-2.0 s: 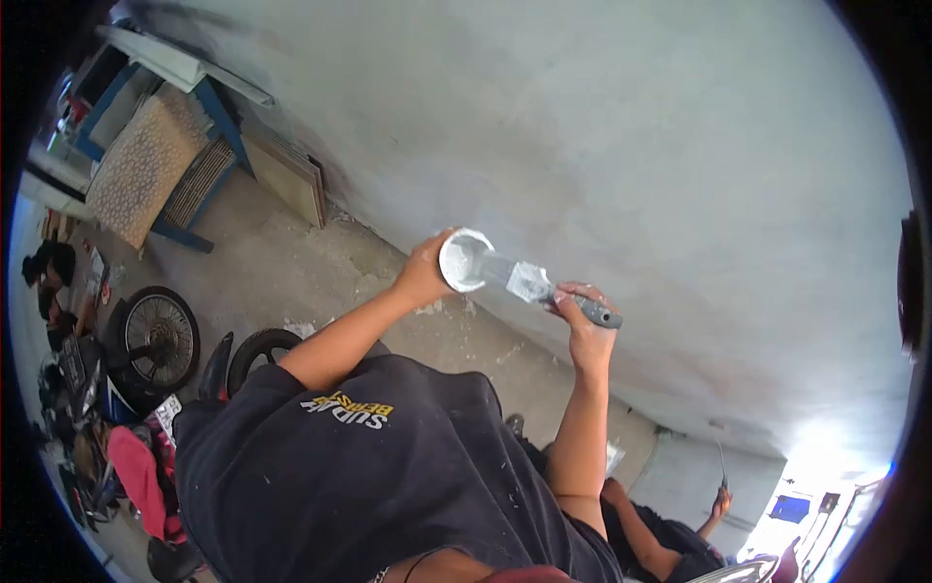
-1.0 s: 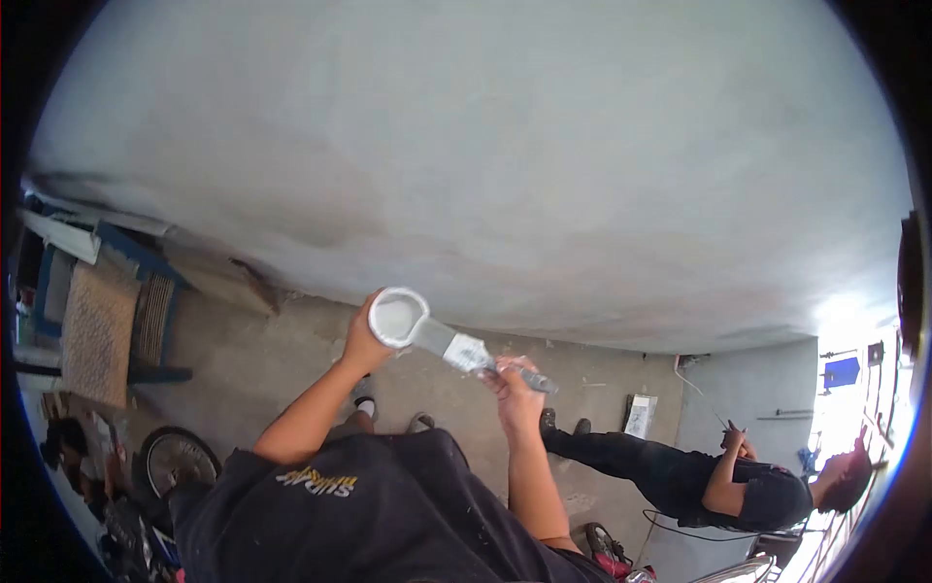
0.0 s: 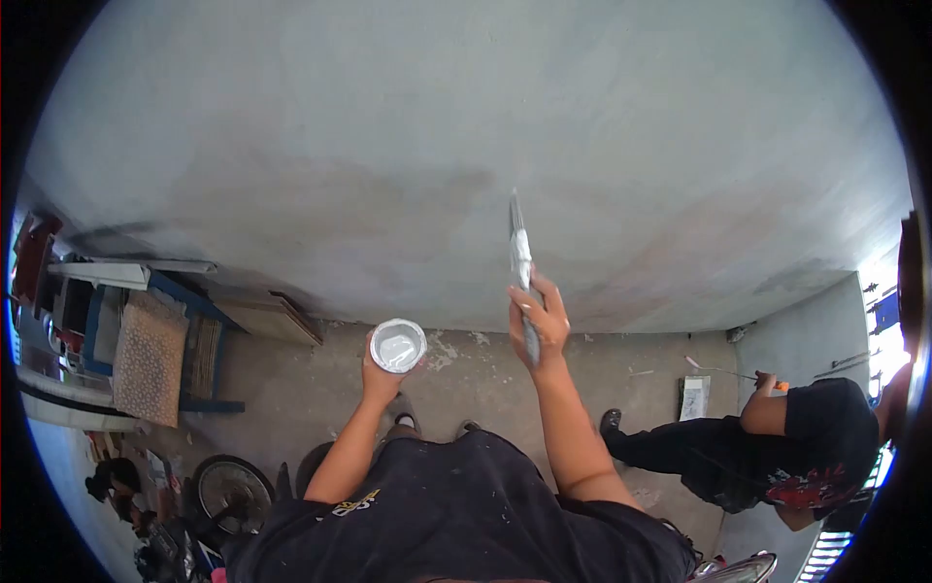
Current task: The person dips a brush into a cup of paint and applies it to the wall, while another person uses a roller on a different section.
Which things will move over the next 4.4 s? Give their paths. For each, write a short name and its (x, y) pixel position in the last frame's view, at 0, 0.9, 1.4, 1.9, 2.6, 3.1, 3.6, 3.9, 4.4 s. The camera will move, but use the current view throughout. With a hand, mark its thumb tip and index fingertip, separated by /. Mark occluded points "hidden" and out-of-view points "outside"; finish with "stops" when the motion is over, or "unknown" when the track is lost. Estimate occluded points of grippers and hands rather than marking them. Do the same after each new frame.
white paint cup: (398, 345) (327, 295) (317, 324) (399, 337) (438, 342) (412, 328) (405, 321) (416, 307) (433, 309)
gray-handled paintbrush: (523, 274) (376, 268) (637, 263) (597, 231) (684, 234) (464, 251) (793, 74) (557, 190) (819, 55)
left hand: (422, 361)/(389, 330) (344, 317)/(328, 282) (334, 343)/(317, 310) (422, 352)/(393, 326) (450, 364)/(435, 327) (420, 351)/(409, 309) (431, 352)/(413, 308) (439, 332)/(415, 292) (454, 332)/(430, 292)
right hand: (513, 299)/(511, 291) (385, 294)/(382, 280) (611, 270)/(612, 268) (591, 253)/(589, 249) (679, 250)/(678, 245) (477, 269)/(463, 260) (796, 129)/(793, 121) (582, 211)/(564, 200) (800, 67)/(799, 57)

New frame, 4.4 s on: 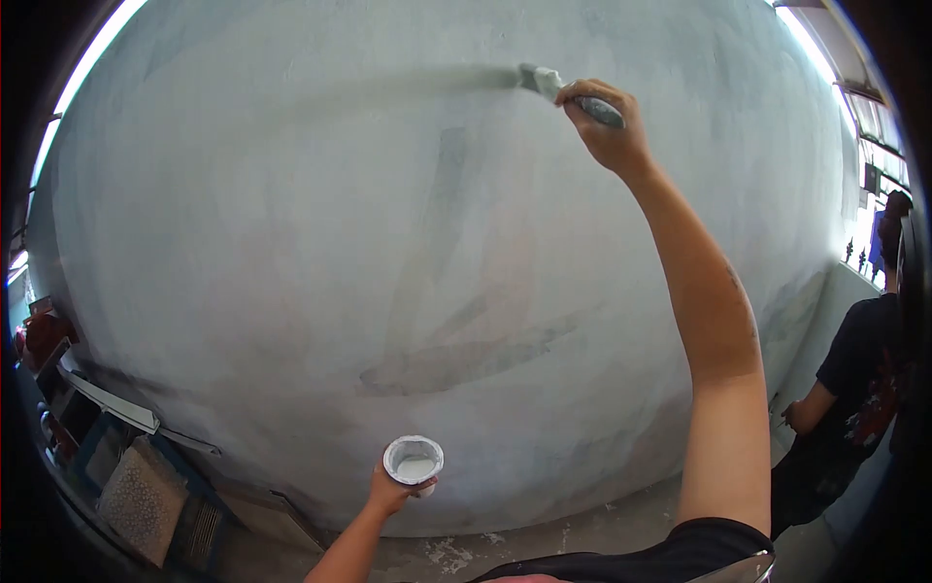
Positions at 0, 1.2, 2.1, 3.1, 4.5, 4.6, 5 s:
white paint cup: (414, 462) (390, 510) (411, 492) (409, 520) (443, 527) (450, 539) (461, 541)
gray-handled paintbrush: (564, 93) (551, 123) (527, 128) (570, 341) outside outside (584, 512)
left hand: (436, 480)/(410, 449) (406, 538)/(392, 489) (434, 513)/(411, 479) (426, 545)/(414, 501) (457, 558)/(448, 506) outside/(457, 523) outside/(458, 500)
right hand: (563, 114)/(555, 108) (564, 140)/(554, 140) (546, 150)/(529, 143) (583, 368)/(566, 352) outside outside (594, 540)/(588, 527)

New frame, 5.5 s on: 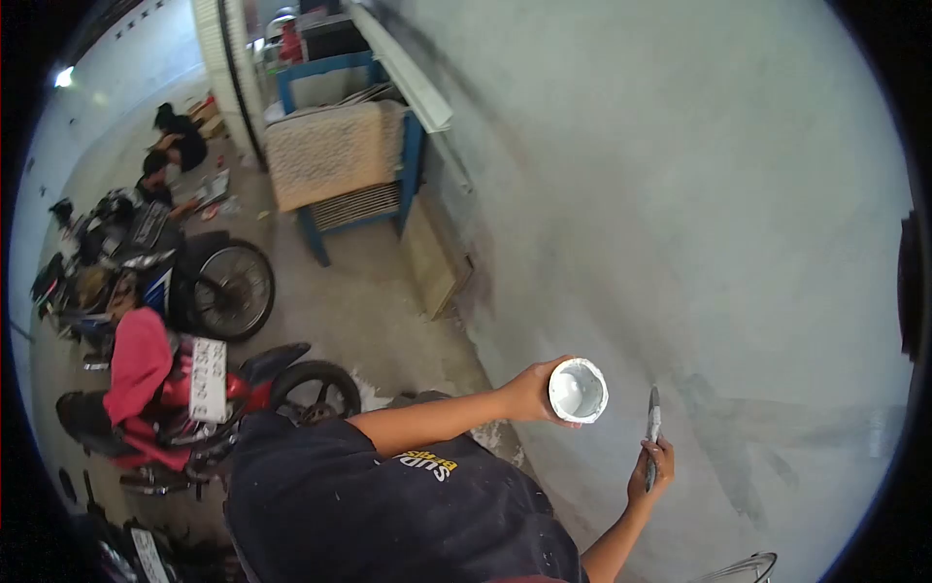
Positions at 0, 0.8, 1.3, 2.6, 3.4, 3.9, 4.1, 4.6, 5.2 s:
white paint cup: (577, 391) (618, 339) (618, 361) (666, 389) (677, 381) (675, 390) (671, 380) (648, 377) (639, 371)
gray-handled paintbrush: (652, 436) (746, 370) (468, 548) (694, 451) (767, 439) (803, 440) (789, 398) (765, 385) (740, 384)
left hand: (596, 473)/(611, 411) (612, 365)/(623, 326) (606, 373)/(626, 364) (654, 413)/(673, 384) (670, 413)/(684, 371) (669, 420)/(679, 377) (667, 413)/(679, 370) (647, 406)/(652, 367) (640, 399)/(643, 360)
right hand: (661, 481)/(662, 476) (723, 395)/(731, 378) (466, 543)/(470, 544) (681, 463)/(694, 456) (756, 459)/(766, 451) (791, 456)/(798, 448) (776, 422)/(784, 408) (761, 400)/(767, 388) (733, 401)/(737, 388)

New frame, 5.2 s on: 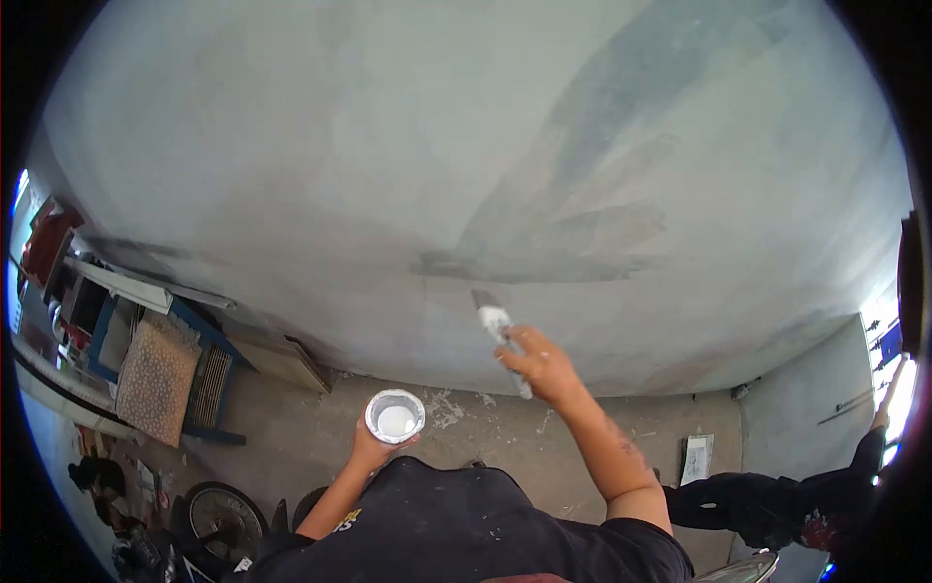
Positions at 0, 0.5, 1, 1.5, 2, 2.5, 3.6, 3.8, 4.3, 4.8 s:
white paint cup: (395, 417) (403, 416) (407, 411) (406, 413) (409, 413) (403, 412) (477, 448) (476, 442) (506, 452) (486, 431)
gray-handled paintbrush: (502, 337) (564, 303) (560, 356) (517, 359) (488, 373) (639, 364) (673, 370) (812, 306) (596, 404) (875, 265)
left hand: (419, 438)/(392, 402) (422, 439)/(402, 399) (420, 435)/(407, 395) (419, 437)/(407, 397) (421, 436)/(409, 397) (423, 432)/(404, 397) (497, 461)/(474, 441) (499, 455)/(472, 432) (530, 467)/(503, 439) (510, 444)/(482, 415)
right hand: (513, 357)/(501, 346) (552, 338)/(552, 328) (546, 382)/(542, 377) (512, 384)/(508, 378) (489, 390)/(488, 381) (624, 370)/(625, 370) (664, 391)/(666, 386) (802, 313)/(803, 310) (595, 421)/(595, 414) (871, 271)/(873, 267)

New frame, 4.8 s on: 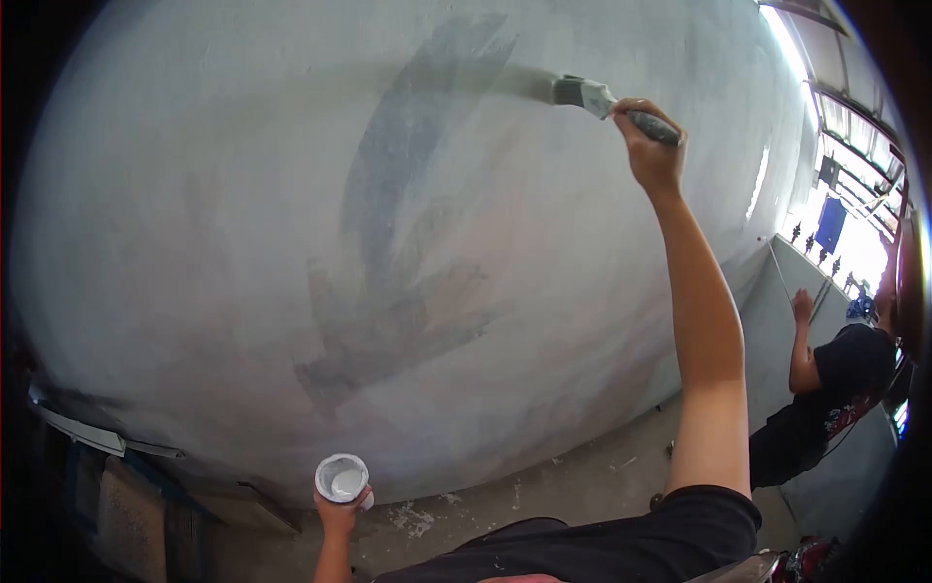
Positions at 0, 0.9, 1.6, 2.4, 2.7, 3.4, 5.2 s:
white paint cup: (342, 480) (344, 445) (346, 439) (334, 444) (335, 439) (324, 439) (326, 451)
gray-handled paintbrush: (613, 108) (362, 413) (444, 286) (412, 260) (401, 253) (399, 256) (534, 282)
left hand: (369, 488)/(335, 466) (376, 452)/(332, 427) (372, 448)/(338, 429) (364, 456)/(328, 432) (363, 456)/(331, 431) (360, 453)/(318, 426) (356, 460)/(319, 437)
right hand: (614, 117)/(613, 111) (364, 413)/(367, 410) (451, 291)/(450, 286) (418, 283)/(421, 277) (421, 276)/(404, 261) (404, 282)/(405, 269) (529, 326)/(527, 305)

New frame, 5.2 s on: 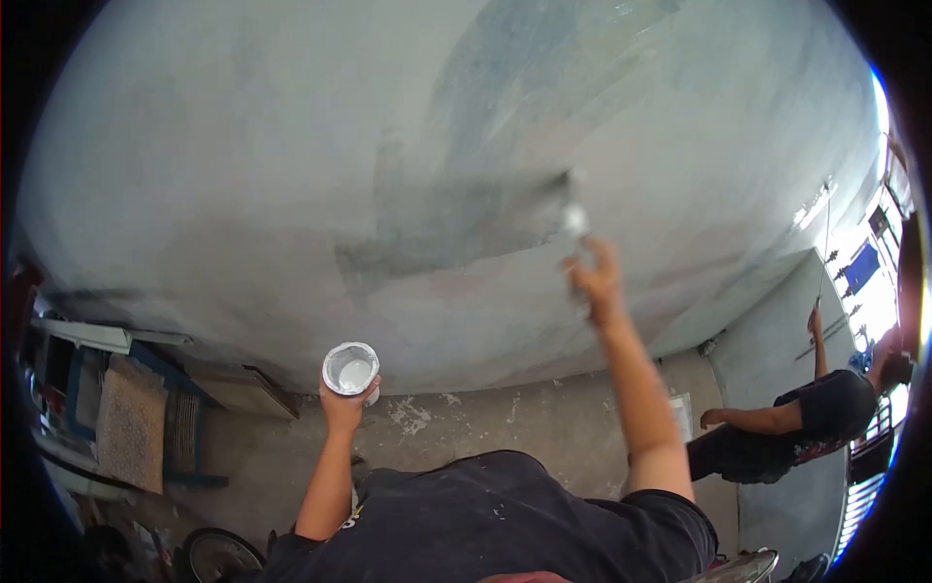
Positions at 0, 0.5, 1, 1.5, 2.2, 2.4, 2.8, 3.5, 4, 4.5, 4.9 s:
white paint cup: (351, 370) (342, 379) (338, 370) (402, 344) (417, 370) (382, 376) (370, 382) (379, 379) (373, 377) (380, 379) (384, 380)
gray-handled paintbrush: (578, 238) (521, 342) (562, 304) (618, 272) (512, 352) (610, 296) (500, 371) (421, 389) (432, 390) stops
left hand: (379, 380)/(345, 356) (366, 398)/(333, 366) (366, 383)/(335, 358) (426, 357)/(397, 332) (434, 384)/(409, 355) (392, 390)/(377, 370) (383, 404)/(367, 366) (388, 394)/(379, 357) (389, 396)/(375, 365) (394, 398)/(382, 366) (397, 399)/(385, 367)
right hand: (564, 278)/(567, 259) (521, 365)/(520, 357) (559, 334)/(557, 325) (618, 291)/(618, 283) (515, 373)/(509, 361) (598, 308)/(605, 303) (504, 375)/(506, 370) (427, 388)/(432, 388) (438, 386)/(434, 383) (431, 392)/(435, 392) (430, 393)/(434, 393)

